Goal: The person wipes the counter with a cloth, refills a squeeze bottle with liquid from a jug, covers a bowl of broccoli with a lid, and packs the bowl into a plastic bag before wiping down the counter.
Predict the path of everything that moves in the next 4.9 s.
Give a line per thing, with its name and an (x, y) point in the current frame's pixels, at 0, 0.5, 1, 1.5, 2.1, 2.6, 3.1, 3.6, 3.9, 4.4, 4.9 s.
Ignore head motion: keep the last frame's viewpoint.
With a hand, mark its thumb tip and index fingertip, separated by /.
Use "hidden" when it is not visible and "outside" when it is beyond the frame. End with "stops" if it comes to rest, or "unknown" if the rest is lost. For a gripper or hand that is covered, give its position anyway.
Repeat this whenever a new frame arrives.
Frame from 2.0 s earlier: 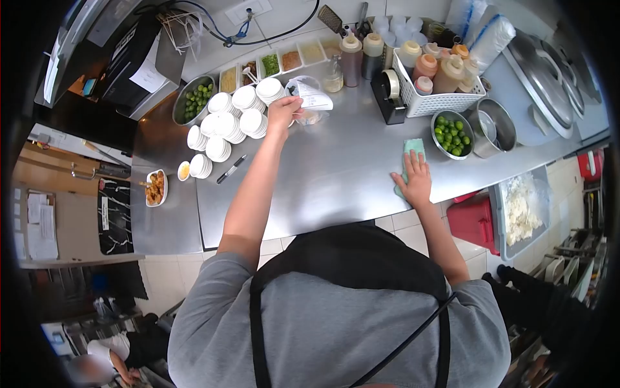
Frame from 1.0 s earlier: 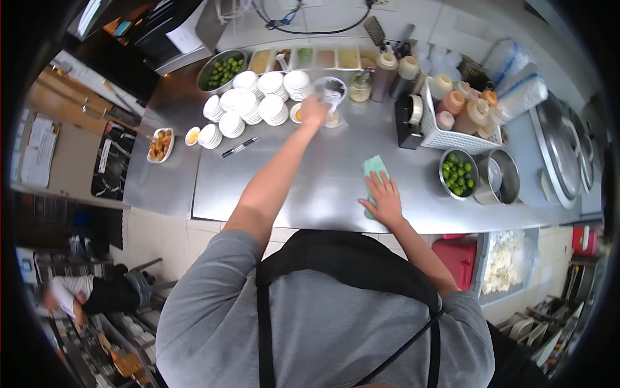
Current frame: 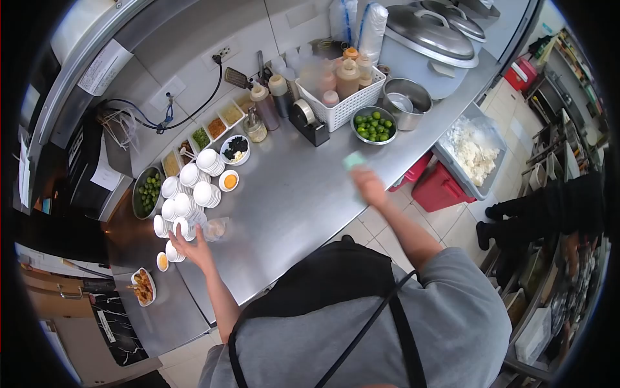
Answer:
mint green cloth: (356, 167) (366, 176) (395, 156) (424, 131) (409, 134) (393, 137) stops
round metal bowl of limes: (374, 126) (374, 126) (374, 126) (373, 126) (373, 160) (356, 149) (366, 130) stops
yellowish translucent squeeze bottle: (364, 67) (364, 67) (364, 67) (364, 67) (364, 67) (364, 67) (355, 68) (356, 35) (307, 147) (303, 236) (276, 230)
translucent squeeze bottle cap: (365, 59) (365, 59) (365, 59) (365, 59) (365, 59) (365, 59) (360, 44) (349, 18) (312, 135) (300, 212) (273, 222)
left hand: (196, 226)/(178, 225) (205, 221)/(188, 214) (343, 171)/(334, 162) (367, 136)/(359, 133) (362, 173)/(362, 166) (349, 159)/(343, 156) (346, 164)/(341, 163) (354, 128)/(323, 112) (334, 143)/(291, 126) (319, 226)/(298, 199) (291, 229)/(248, 192)
right hand: (360, 183)/(353, 171) (370, 188)/(366, 175) (398, 164)/(394, 152) (423, 136)/(423, 127) (382, 153)/(368, 155) (389, 120)/(389, 112) (356, 73)/(340, 66) (357, 33)/(346, 8) (312, 162)/(315, 125) (296, 223)/(293, 207) (285, 231)/(268, 215)

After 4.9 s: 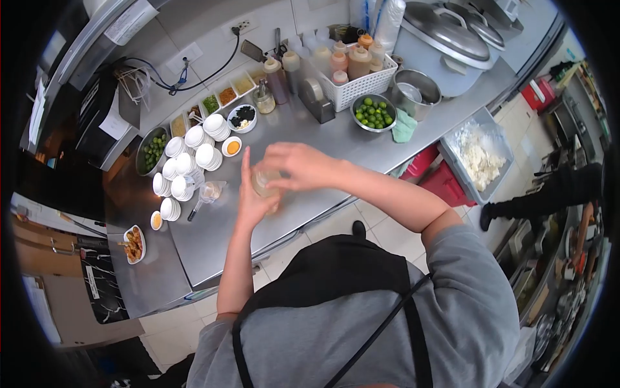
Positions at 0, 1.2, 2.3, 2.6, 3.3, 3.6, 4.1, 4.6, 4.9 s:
translucent squeeze bottle cap: (264, 178) (301, 180) stops
left hand: (282, 190)/(245, 147) (331, 214)/(337, 185) (325, 215)/(333, 189) (328, 216)/(333, 188) (305, 210)/(320, 191) (291, 208)/(301, 192) (298, 203)/(299, 195) (316, 207)/(325, 195) (314, 206)/(323, 197)
right hand: (274, 189)/(260, 170) (396, 217)/(400, 213) (415, 135)/(410, 136) (371, 210)/(374, 206) (353, 179)/(353, 174) (344, 190)/(344, 183) (364, 183)/(365, 182) (357, 157)/(360, 151) (357, 157)/(361, 150)

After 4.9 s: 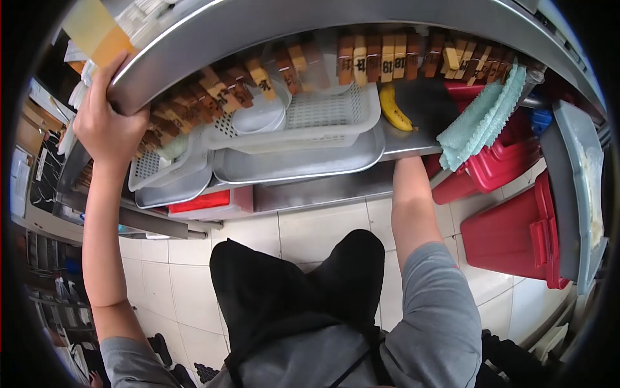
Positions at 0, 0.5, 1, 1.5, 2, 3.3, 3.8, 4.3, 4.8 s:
large translucent plastic jug: hidden (394, 178) (390, 226) (461, 238) hidden hidden hidden hidden hidden
white jug cap: hidden hidden (408, 184) (516, 176) hidden hidden hidden hidden hidden
left hand: (127, 91)/(126, 51) (134, 88)/(128, 54) (116, 108)/(109, 79) (116, 96)/(121, 45) unknown
right hand: (390, 118)/(401, 110) (408, 140)/(414, 137) (410, 202)/(406, 205) (514, 223)/(521, 199) unknown

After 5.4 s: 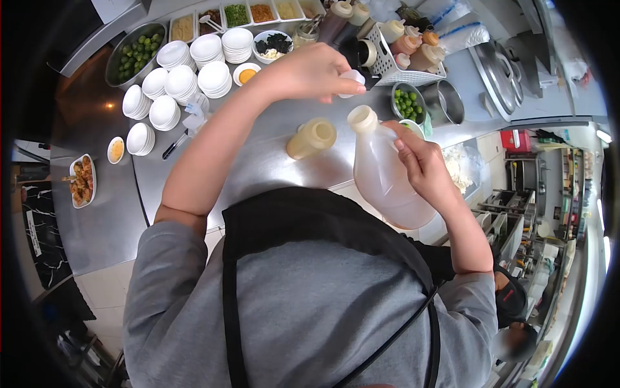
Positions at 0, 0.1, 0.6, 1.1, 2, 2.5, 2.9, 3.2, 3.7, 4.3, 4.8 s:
white jug cap: (352, 81) (344, 82) (327, 92) (326, 92) (329, 95) stops
left hand: (361, 93)/(342, 90) (353, 91)/(335, 92) (334, 99)/(322, 97) (331, 101)/(321, 94) (334, 105)/(323, 94) (335, 105)/(324, 95) (335, 106)/(325, 95) (336, 107)/(326, 96) (336, 108)/(326, 100) (336, 106)/(327, 94) (333, 105)/(329, 92)
right hand: (399, 143)/(388, 125) (393, 144)/(381, 127) (373, 148)/(364, 134) (367, 146)/(361, 135) (375, 145)/(364, 134) (378, 145)/(368, 132) (381, 147)/(370, 133) (379, 149)/(374, 137) (386, 150)/(375, 135) stops

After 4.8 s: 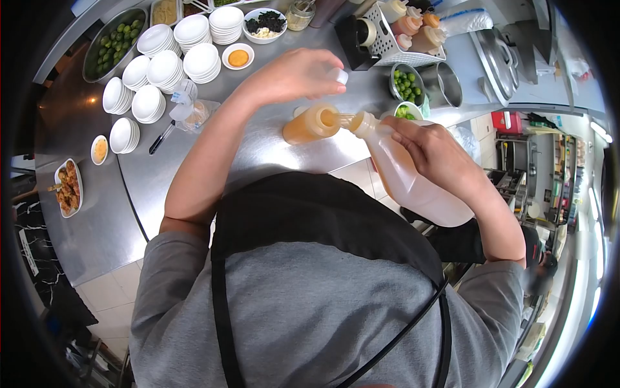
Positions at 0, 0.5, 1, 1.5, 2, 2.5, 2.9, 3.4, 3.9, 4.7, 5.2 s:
large translucent plastic jug: (413, 173) (398, 167) (407, 183) (442, 223) (454, 231) (428, 205) (377, 201) hidden hidden hidden hidden
white jug cap: (338, 77) (339, 86) (393, 118) (455, 177) (469, 246) (428, 191) (371, 177) hidden hidden hidden hidden
left hand: (343, 90)/(335, 75) (338, 93)/(342, 80) (382, 128)/(409, 115) (450, 187)/(474, 140) (464, 247)/(495, 242) (385, 150)/(387, 128) (363, 147)/(363, 129) (319, 160)/(307, 143) (325, 159)/(312, 144) (362, 149)/(362, 129) (329, 166)/(317, 147)
right hand: (401, 139)/(387, 122) (392, 137)/(386, 120) (418, 152)/(412, 130) (460, 212)/(460, 195) (462, 236)/(456, 231) (429, 204)/(424, 208) (372, 182)/(370, 186) (340, 130)/(340, 130) (334, 135)/(335, 133) (466, 141)/(466, 136) (316, 121)/(304, 108)

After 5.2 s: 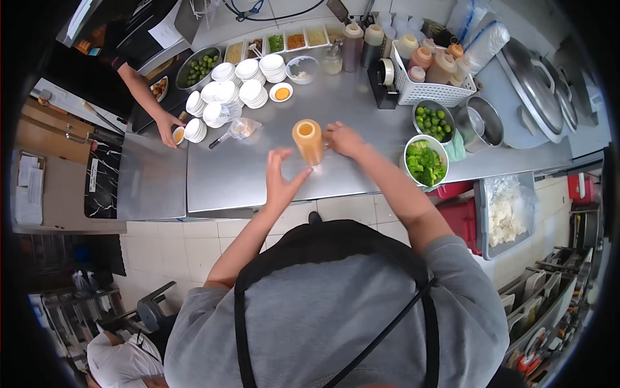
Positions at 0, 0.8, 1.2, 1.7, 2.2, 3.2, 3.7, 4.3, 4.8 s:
yellowish translucent squeeze bottle: (309, 142) (308, 145) (310, 147) (320, 148) (364, 145) (447, 39) (439, 49) (444, 63) hidden
translucent squeeze bottle cap: (328, 141) (308, 123) (311, 124) (314, 125) (354, 118) hidden hidden hidden hidden
left hand: (309, 172)/(295, 152) (321, 145)/(315, 119) (318, 149)/(320, 119) (329, 143)/(321, 117) (373, 136)/(363, 111) (446, 11)/(442, 6) (455, 23)/(446, 19) (456, 61)/(444, 49) (425, 134)/(419, 131)
right hand: (330, 147)/(321, 135) (310, 134)/(307, 127) (314, 137)/(314, 129) (323, 144)/(324, 126) (364, 134)/(359, 117) (488, 176)/(490, 170) (467, 173)/(469, 167) (457, 161)/(459, 153) (458, 166)/(461, 163)

